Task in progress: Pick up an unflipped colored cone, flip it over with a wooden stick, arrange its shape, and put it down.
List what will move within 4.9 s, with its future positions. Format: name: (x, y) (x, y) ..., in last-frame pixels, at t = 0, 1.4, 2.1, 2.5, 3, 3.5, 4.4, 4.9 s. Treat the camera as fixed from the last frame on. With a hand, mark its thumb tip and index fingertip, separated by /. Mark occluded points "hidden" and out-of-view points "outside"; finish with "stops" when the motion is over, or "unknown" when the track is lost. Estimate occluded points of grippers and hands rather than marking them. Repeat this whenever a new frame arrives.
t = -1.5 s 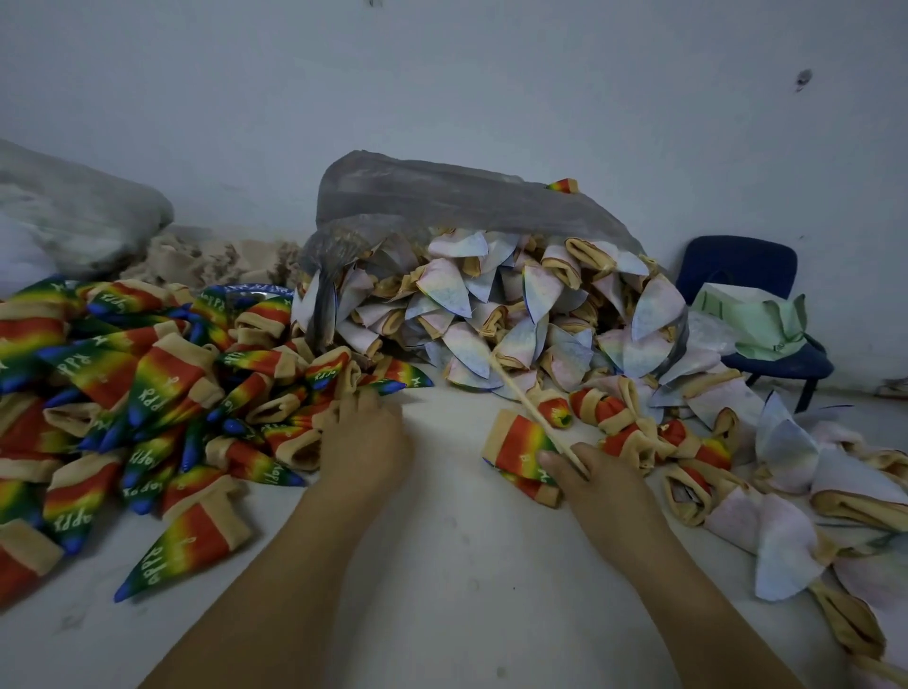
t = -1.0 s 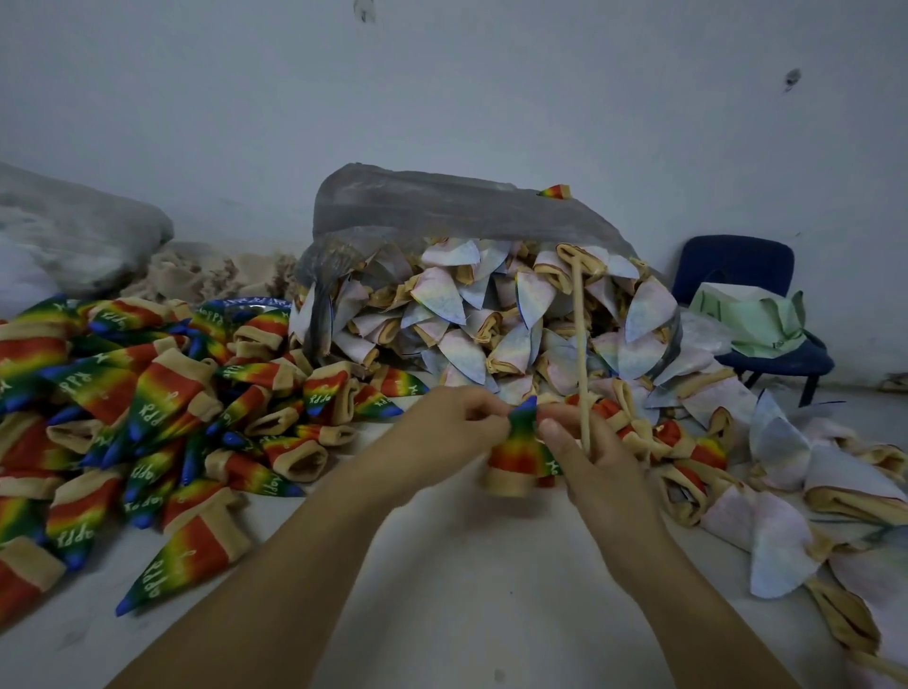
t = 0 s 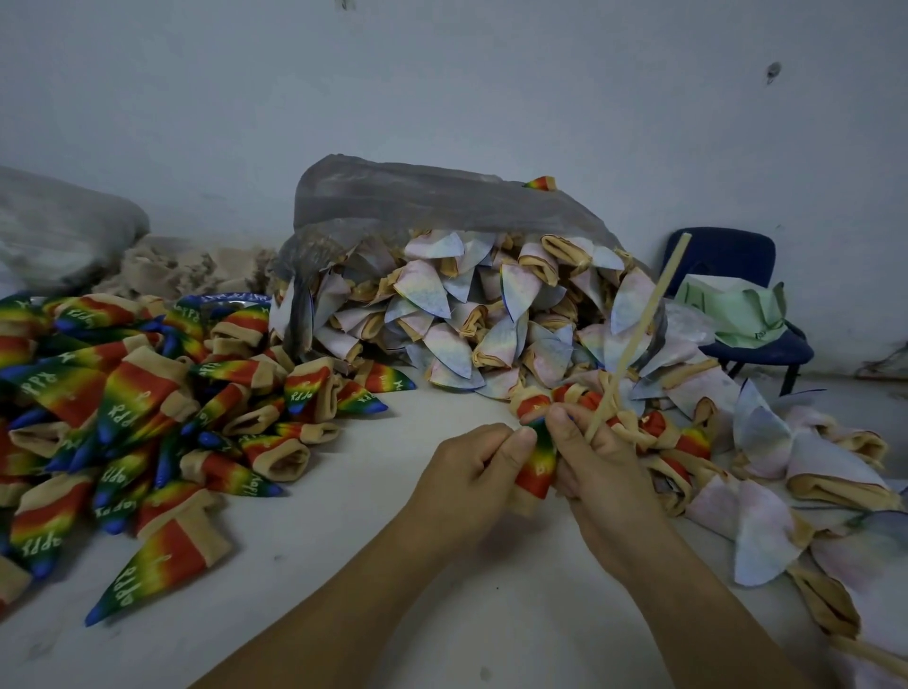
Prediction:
wooden stick: (637, 338) (567, 359) (557, 374) (600, 348) (583, 353) (579, 360) (495, 436) (488, 427)
rainbow fabric cone: (535, 462) (542, 462) (530, 501) stops
rainbow fabric cone: (308, 389) (308, 389) (266, 358) (501, 407) (518, 431) (492, 433) (379, 410) (382, 398)
left hand: (532, 429)/(531, 470) (545, 439)/(529, 481) (306, 393)/(308, 406) (471, 395)/(491, 403) (478, 420)/(499, 390) (502, 431)/(509, 408) (373, 379)/(383, 381) (383, 373)/(393, 387)
right hand: (551, 413)/(521, 424) (535, 407)/(527, 429) (541, 424)/(562, 418) (529, 407)/(512, 402) (540, 408)/(538, 380) (526, 423)/(521, 421) (547, 454)/(565, 481) (545, 449)/(561, 473)

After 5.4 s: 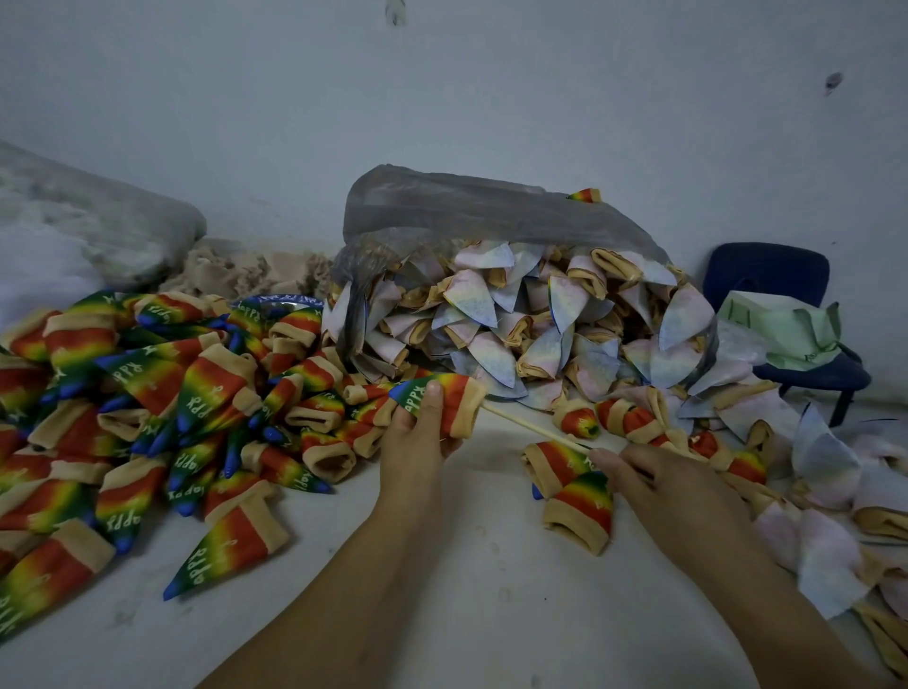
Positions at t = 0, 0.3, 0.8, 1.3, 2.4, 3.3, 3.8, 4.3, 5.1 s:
wooden stick: (542, 430) (546, 442) (556, 420) (555, 422) (565, 388) (579, 372) (545, 384) (618, 362) (710, 364)
rainbow fabric cone: (444, 402) (463, 405) (475, 400) (470, 401) (536, 455) (541, 468) (527, 482) (558, 452) (495, 410)
left hand: (426, 380)/(433, 388) (454, 386)/(470, 401) (459, 388)/(481, 405) (462, 389)/(482, 429) (535, 459)/(558, 448) (520, 421)/(548, 437) (495, 424)/(523, 435) (560, 451)/(566, 453) (465, 390)/(495, 434)
right hand: (601, 457)/(614, 484) (592, 462)/(608, 491) (593, 446)/(593, 468) (594, 450)/(595, 477) (557, 452)/(553, 450) (568, 439)/(559, 457) (539, 445)/(544, 472) (588, 427)/(567, 438) (661, 420)/(629, 437)

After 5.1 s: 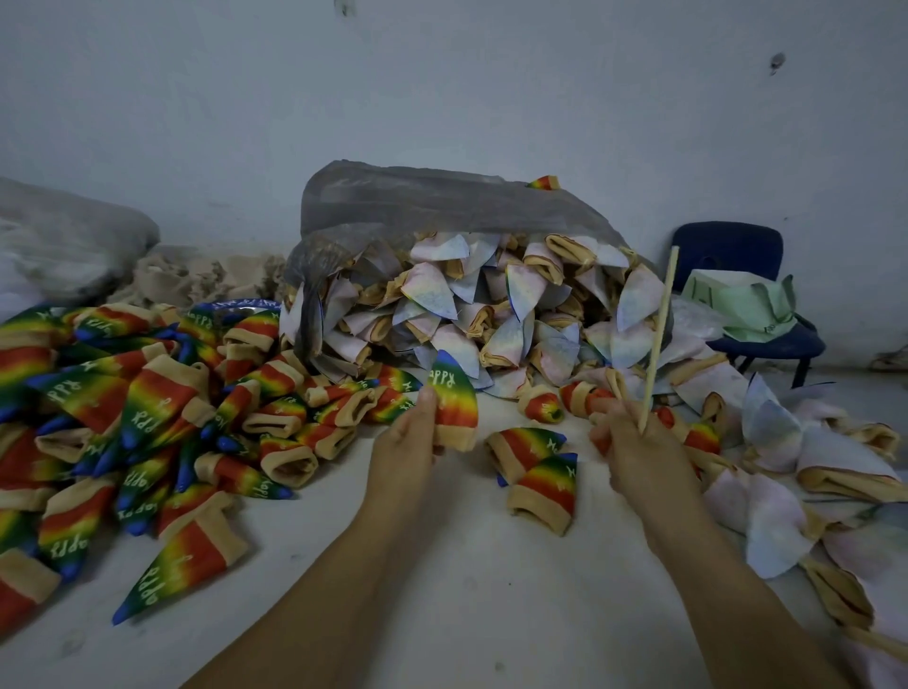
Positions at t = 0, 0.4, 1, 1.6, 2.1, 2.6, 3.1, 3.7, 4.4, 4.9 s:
wooden stick: (658, 341) (583, 371) (622, 371) (608, 378) (681, 381) (759, 384) (842, 387) (740, 348) (628, 328) (562, 325)
rainbow fabric cone: (545, 493) (504, 494) (386, 486) (375, 497) stops
rainbow fabric cone: (453, 402) (412, 421) (347, 451) stops
rainbow fabric cone: (522, 450) (504, 439) (382, 426) (389, 435) stops
rainbow cone with pale lining: hidden hidden hidden (775, 526) (776, 526) (587, 304) (642, 476) (696, 511) (521, 416) (486, 413)
wide pale inside-out cone: hidden hidden hidden hidden hidden hidden hidden hidden (556, 558) (498, 599)
left hand: (421, 384)/(454, 426) (505, 432)/(500, 391) (486, 433)/(470, 393) (501, 410)/(491, 384) (808, 527)/(726, 495) (591, 308)/(583, 327) (639, 455)/(625, 467) (675, 487)/(704, 518) (517, 418)/(526, 426) (487, 423)/(497, 393)
right hand: (615, 399)/(587, 418) (555, 442)/(538, 420) (600, 441)/(576, 435) (588, 436)/(569, 432) unknown

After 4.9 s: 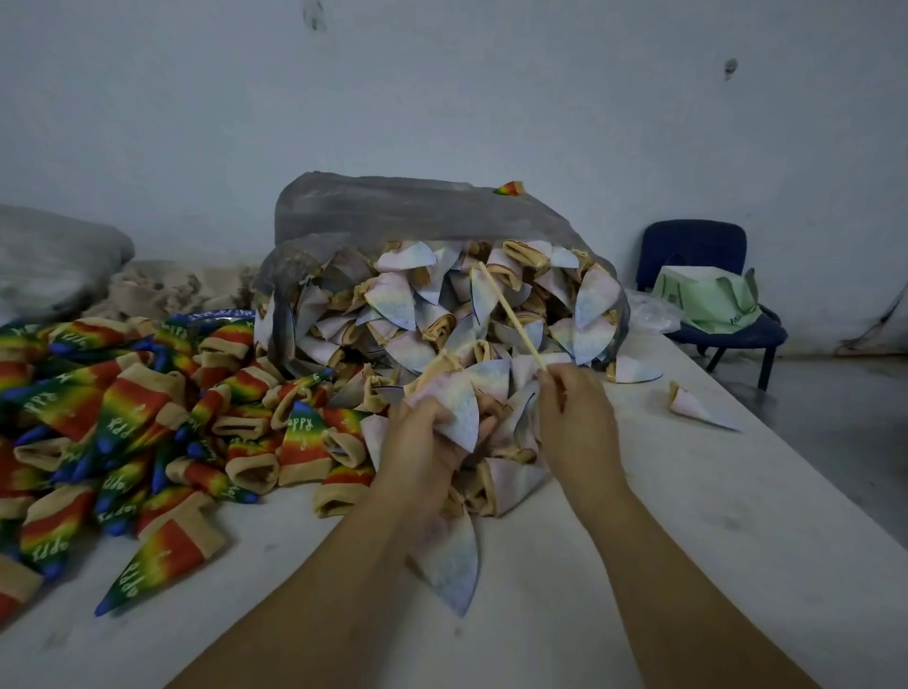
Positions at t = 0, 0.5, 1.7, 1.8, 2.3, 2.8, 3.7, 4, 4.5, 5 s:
wooden stick: (515, 321) (536, 342) (549, 347) (553, 348) (514, 332) (512, 336) (547, 315) (526, 324) (552, 333) (533, 351)
rainbow cone with pale lining: (448, 406) (485, 413) (481, 411) (487, 413) (486, 413) (470, 419) (498, 412) (487, 413) (493, 418) (480, 415)
left hand: (449, 415)/(458, 387) (476, 420)/(492, 382) (465, 391)/(493, 399) (478, 395)/(492, 393) (471, 399)/(494, 398) (456, 392)/(467, 382) (483, 411)/(493, 406) (480, 401)/(501, 398) (471, 396)/(506, 402) (468, 399)/(479, 424)
right hand: (544, 371)/(540, 385) (494, 387)/(485, 393) (496, 385)/(483, 405) (506, 383)/(487, 402) (503, 386)/(494, 406) (491, 388)/(465, 400) (514, 380)/(500, 394) (502, 387)/(491, 400) (516, 385)/(500, 403) (506, 383)/(490, 417)

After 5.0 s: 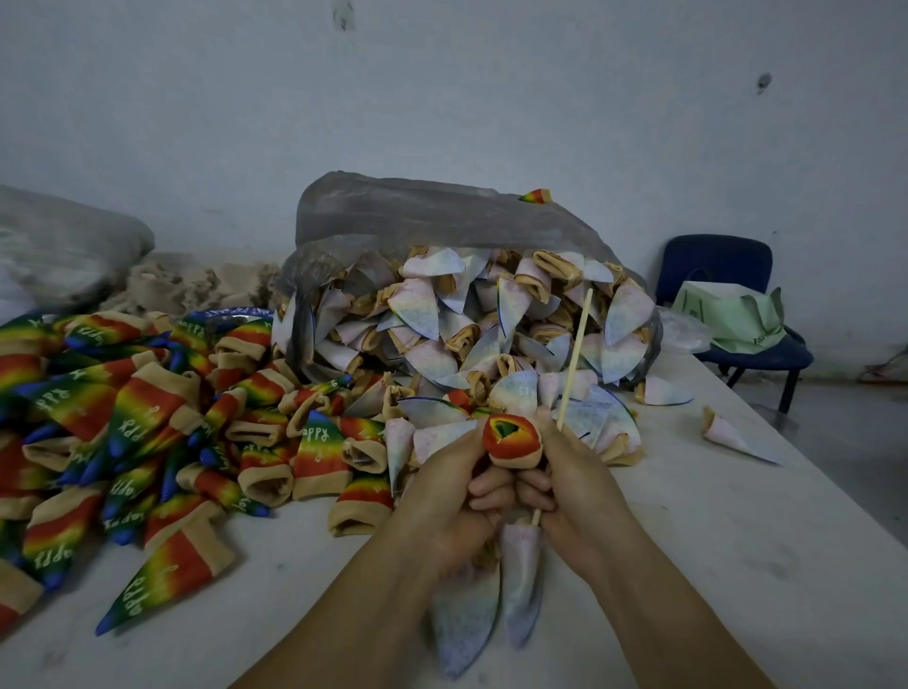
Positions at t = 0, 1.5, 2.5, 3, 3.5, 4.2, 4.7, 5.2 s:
wooden stick: (570, 372) (468, 443) (453, 440) (468, 432) (458, 435) (477, 437) (495, 411) (504, 414)
rainbow cone with pale lining: (511, 439) (419, 427) (394, 393) (393, 398) (399, 397) (412, 400) (443, 386) (445, 387)
left hand: (498, 420)/(511, 449) (431, 379)/(427, 385) (439, 379)/(426, 419) (432, 367)/(434, 409) (427, 367)/(452, 421) (452, 382)/(457, 419) (417, 363)/(452, 373) (426, 371)/(442, 372)
right hand: (540, 404)/(521, 441) (494, 452)/(526, 483) (465, 457)/(474, 501) (508, 449)/(530, 482) (469, 445)/(488, 495) (485, 448)/(525, 486) (516, 425)/(516, 434) (526, 433)/(525, 426)

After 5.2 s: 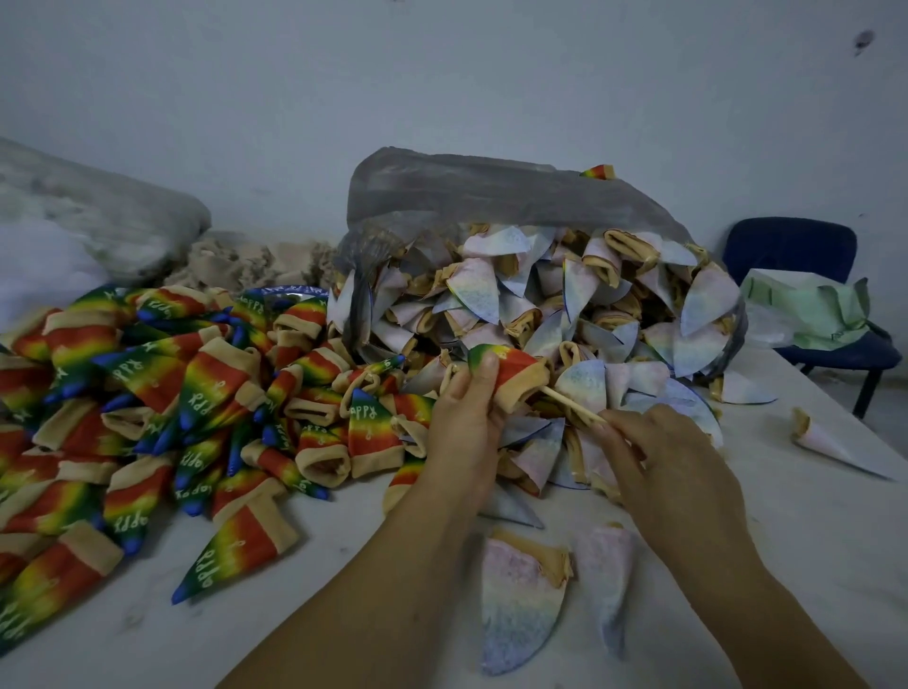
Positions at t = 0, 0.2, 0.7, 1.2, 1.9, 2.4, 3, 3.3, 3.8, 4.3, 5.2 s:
wooden stick: (575, 406) (557, 405) (550, 415) (555, 410) (552, 420) (567, 415) (572, 419) (558, 424) (568, 426) (569, 424) (562, 427)
rainbow cone with pale lining: (509, 374) (492, 369) (492, 383) (476, 376) (498, 384) (507, 381) (500, 389) (502, 393) (504, 399) (509, 396) (521, 379)
left hand: (489, 357)/(506, 358) (474, 356)/(488, 351) (478, 346)/(515, 379) (481, 354)/(500, 371) (476, 362)/(498, 385) (510, 373)/(527, 413) (506, 364)/(530, 421) unknown
right hand: (601, 428)/(596, 420) (589, 433)/(585, 437) (578, 435)/(581, 448) (605, 447)/(600, 434) (572, 435)/(559, 436) (576, 431)/(565, 431) (602, 439)/(590, 443) (569, 436)/(555, 451) (585, 439)/(580, 459) (585, 437)/(573, 444) (576, 443)/(573, 456)

